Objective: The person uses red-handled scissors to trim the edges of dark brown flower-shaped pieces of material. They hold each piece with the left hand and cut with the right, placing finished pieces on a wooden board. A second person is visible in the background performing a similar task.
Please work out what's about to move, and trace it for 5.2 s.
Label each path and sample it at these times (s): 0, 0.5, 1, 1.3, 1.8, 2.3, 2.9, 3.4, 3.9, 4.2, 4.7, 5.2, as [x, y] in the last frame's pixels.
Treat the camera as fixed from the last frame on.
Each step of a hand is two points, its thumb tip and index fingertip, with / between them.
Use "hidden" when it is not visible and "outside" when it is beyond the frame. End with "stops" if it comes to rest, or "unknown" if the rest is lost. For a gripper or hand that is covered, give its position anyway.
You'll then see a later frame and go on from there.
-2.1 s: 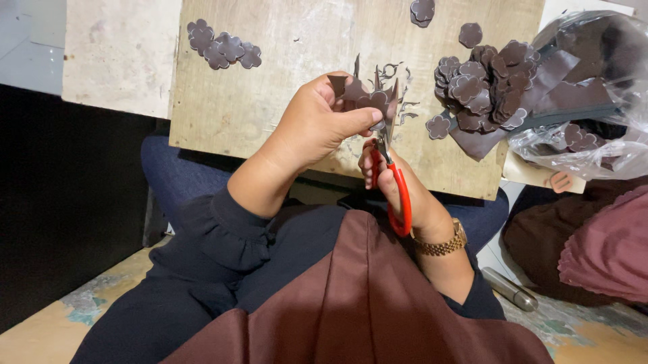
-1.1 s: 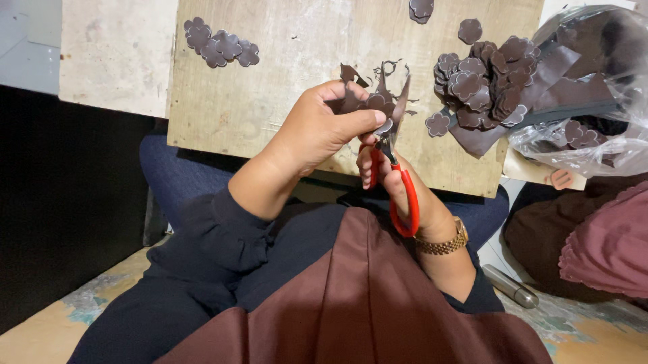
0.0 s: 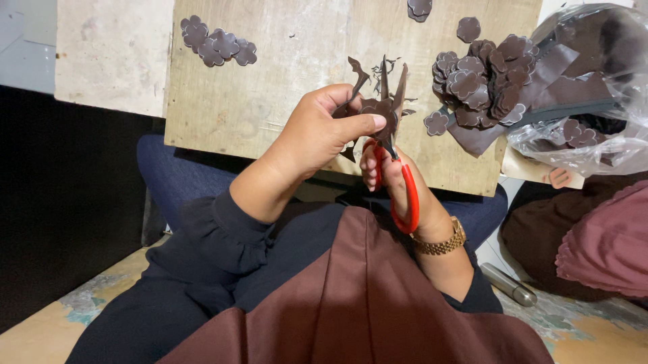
red-handled scissors: [388, 145] [386, 144] [384, 144] [383, 144] [376, 145] [374, 145] [381, 138] stops
brown leather piece with flower outlines: [371, 109] [371, 109] [365, 108] [361, 104] [352, 100] [350, 100] [357, 93] stops
brown leather flower cutout: hidden hidden [371, 120] [367, 118] [355, 118] [353, 118] [212, 51] stops
left hand: [379, 122]/[364, 122] [371, 117]/[366, 111] [364, 116]/[369, 113] [361, 113]/[368, 110] [358, 107]/[364, 108] [357, 106]/[359, 112] [364, 106]/[380, 123] [368, 96]/[374, 105] [365, 99]/[368, 110] [367, 102]/[370, 108] stops
right hand: [394, 162]/[367, 162] [394, 159]/[370, 170] [391, 159]/[371, 171] [388, 161]/[369, 172] [381, 162]/[368, 175] [378, 162]/[367, 175] [376, 149]/[371, 167] [372, 152]/[367, 165] [378, 153]/[365, 166] [379, 151]/[368, 167] [378, 158]/[366, 165] [382, 159]/[363, 165]

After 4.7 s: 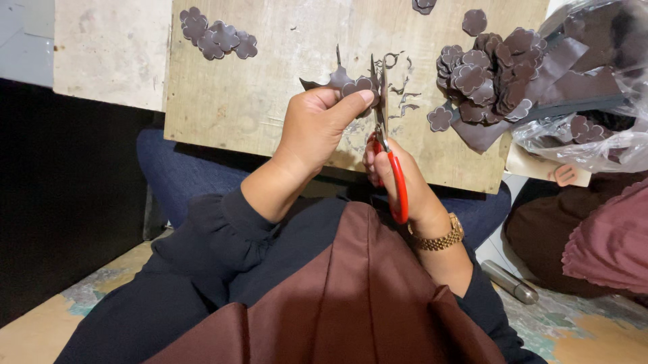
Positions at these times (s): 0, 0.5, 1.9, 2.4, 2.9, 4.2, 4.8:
right hand: [380, 154]/[368, 161] [384, 155]/[365, 161] [382, 150]/[370, 166] [376, 158]/[362, 162] [376, 150]/[365, 164] [377, 167]/[353, 146] [378, 163]/[358, 162]

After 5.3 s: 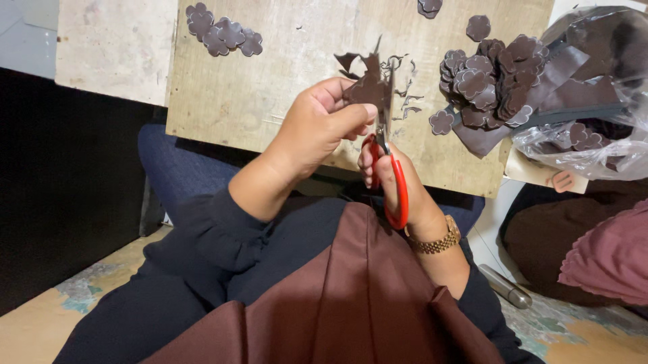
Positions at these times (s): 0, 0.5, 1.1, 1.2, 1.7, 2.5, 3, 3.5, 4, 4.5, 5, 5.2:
red-handled scissors: [382, 142] [383, 142] [383, 144] [383, 144] [379, 148] [378, 147] [380, 148] [383, 152] [382, 153] [379, 154] [384, 152] [385, 155]
brown leather piece with flower outlines: [366, 90] [369, 88] [369, 91] [369, 89] [367, 92] [372, 96] [374, 93] [378, 98] [373, 100] [370, 101] [373, 109] [374, 108]
left hand: [369, 107]/[374, 101] [372, 105]/[376, 106] [372, 108]/[374, 114] [371, 106]/[374, 112] [366, 111]/[367, 116] [366, 109]/[352, 119] [370, 110]/[367, 115] [375, 116]/[384, 117] [374, 117]/[383, 120] [371, 112]/[378, 108] [378, 123]/[374, 123] [375, 120]/[375, 122]
right hand: [384, 159]/[365, 164] [386, 161]/[362, 164] [388, 163]/[364, 165] [388, 162]/[364, 164] [386, 166]/[364, 174] [387, 170]/[359, 165] [390, 168]/[359, 160] [382, 176]/[361, 163] [382, 179]/[359, 161] [385, 179]/[357, 161] [391, 182]/[357, 150] [393, 190]/[360, 157]

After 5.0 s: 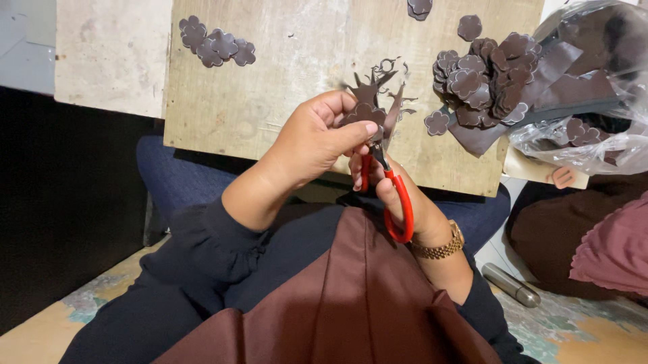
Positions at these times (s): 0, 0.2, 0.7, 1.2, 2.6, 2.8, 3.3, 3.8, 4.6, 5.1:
left hand: [370, 127]/[367, 127] [368, 124]/[368, 126] [364, 126]/[361, 111] [361, 126]/[349, 104] [361, 118]/[359, 110] [360, 118]/[358, 111] [355, 132]/[342, 109] [356, 128]/[340, 107] [363, 126]/[361, 135] [364, 126]/[360, 147]
right hand: [386, 185]/[352, 154] [389, 193]/[355, 161] [383, 194]/[353, 154] [379, 191]/[359, 175] [390, 185]/[353, 165] [385, 182]/[352, 174] [380, 186]/[354, 182] [383, 184]/[355, 175] [392, 190]/[355, 175] [390, 190]/[351, 171]

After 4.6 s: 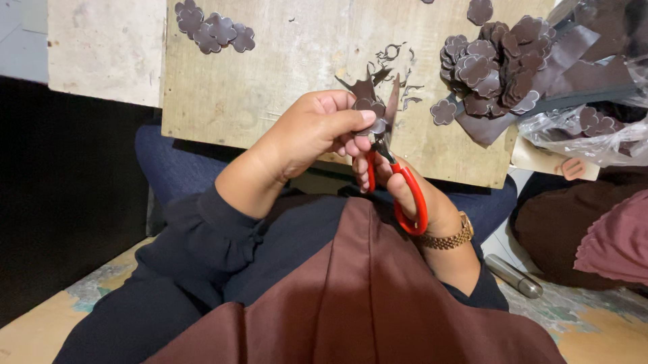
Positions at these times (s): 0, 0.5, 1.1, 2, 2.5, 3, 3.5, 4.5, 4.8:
left hand: [367, 114]/[366, 124] [369, 114]/[364, 136] [364, 112]/[364, 116] [362, 114]/[360, 122] [362, 114]/[363, 109] [366, 116]/[368, 115] [370, 110]/[376, 99] [370, 111]/[371, 104] [370, 107]/[368, 104]
right hand: [398, 181]/[359, 166] [396, 181]/[355, 161] [390, 175]/[362, 170] [388, 174]/[358, 166] [383, 179]/[354, 157] [387, 173]/[355, 152] [396, 171]/[358, 157] [390, 166]/[360, 162] [384, 160]/[357, 146]

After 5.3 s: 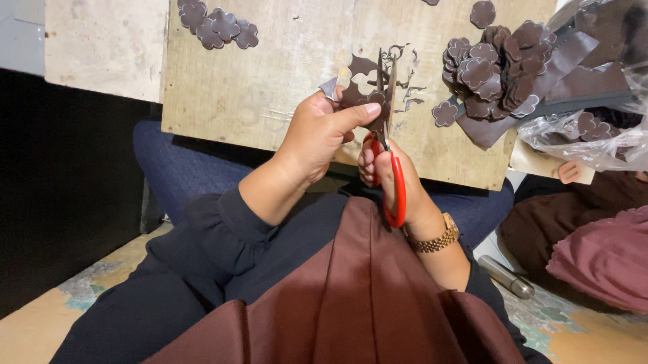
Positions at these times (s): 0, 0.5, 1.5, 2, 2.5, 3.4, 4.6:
red-handled scissors: [385, 139] [382, 139] [376, 141] [371, 144] stops
brown leather piece with flower outlines: [367, 100] [361, 99] [354, 98] [351, 102] [350, 102] [347, 99] [349, 95]
left hand: [373, 107]/[371, 102] [364, 107]/[361, 101] [355, 102]/[352, 103] [351, 109]/[349, 108] [350, 109]/[347, 109] [348, 102]/[349, 101] [355, 104]/[359, 105]
right hand: [387, 154]/[367, 160] [384, 154]/[371, 167] [379, 154]/[373, 171] [378, 163]/[362, 172] [376, 160]/[367, 176] [374, 158]/[366, 176] [375, 160]/[360, 171]

